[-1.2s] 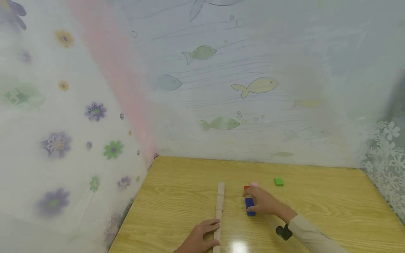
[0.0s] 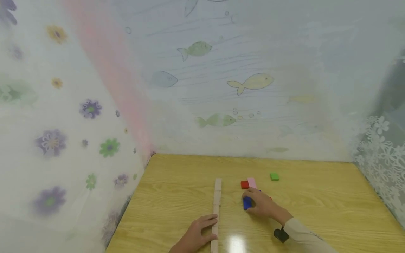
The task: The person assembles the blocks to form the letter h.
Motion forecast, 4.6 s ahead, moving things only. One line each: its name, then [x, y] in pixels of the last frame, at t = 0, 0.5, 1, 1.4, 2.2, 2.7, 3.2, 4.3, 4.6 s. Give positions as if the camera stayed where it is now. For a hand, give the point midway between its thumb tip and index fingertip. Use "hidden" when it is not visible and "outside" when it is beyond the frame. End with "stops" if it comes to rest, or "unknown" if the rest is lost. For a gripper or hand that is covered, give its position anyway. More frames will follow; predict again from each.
blue rectangular block: [247, 202] [246, 202] [247, 207] [249, 213] [249, 226] [248, 234] [246, 242] stops
right hand: [243, 204] [242, 203] [243, 209] [244, 215] [245, 227] [242, 236] [241, 244] stops

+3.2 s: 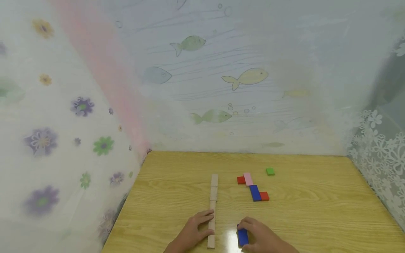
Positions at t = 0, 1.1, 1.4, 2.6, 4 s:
right hand: [237, 239] [238, 240] [237, 241] [236, 240] [249, 202]

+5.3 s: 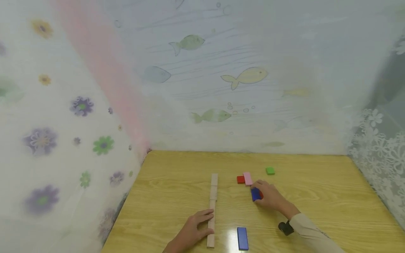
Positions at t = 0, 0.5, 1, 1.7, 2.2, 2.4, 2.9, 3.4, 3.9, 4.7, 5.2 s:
blue rectangular block: [256, 194] [255, 193] [253, 195] [248, 200] [243, 205] [241, 208] [241, 214] [240, 214] [240, 216] stops
right hand: [250, 195] [250, 195] [248, 197] [243, 201] [239, 207] [237, 210] [235, 216] [234, 216] [234, 216] [232, 228] [233, 233]

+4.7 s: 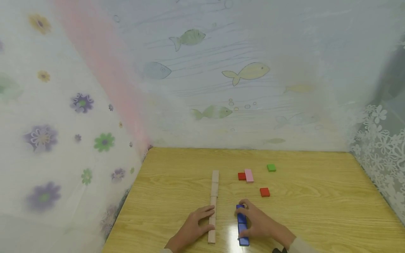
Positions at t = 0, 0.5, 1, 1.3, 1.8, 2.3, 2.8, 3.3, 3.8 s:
right hand: [233, 224] [234, 230] [234, 230] [237, 230] [237, 232] [240, 207] [245, 191] [245, 181] [245, 176]

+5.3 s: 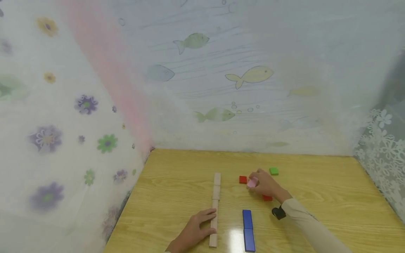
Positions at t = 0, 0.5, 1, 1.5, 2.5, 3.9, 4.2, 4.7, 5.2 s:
pink rectangular block: [252, 183] [252, 186] [250, 188] [251, 187] [238, 191] [227, 197] stops
right hand: [247, 184] [247, 186] [245, 190] [251, 187] [238, 192] [227, 198] [226, 198] [232, 190] [238, 187]

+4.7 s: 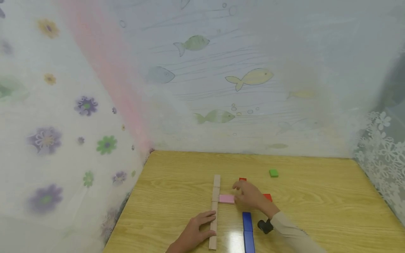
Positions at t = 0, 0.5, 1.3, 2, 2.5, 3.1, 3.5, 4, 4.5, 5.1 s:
red square block: [268, 197] [268, 197] [268, 197] [267, 199] [268, 199] [265, 198] [260, 196] [254, 196] [247, 198] [242, 199]
right hand: [231, 192] [238, 189] [254, 194] [264, 199] [265, 200] [261, 198] [257, 197] [250, 197] [244, 199] [238, 200]

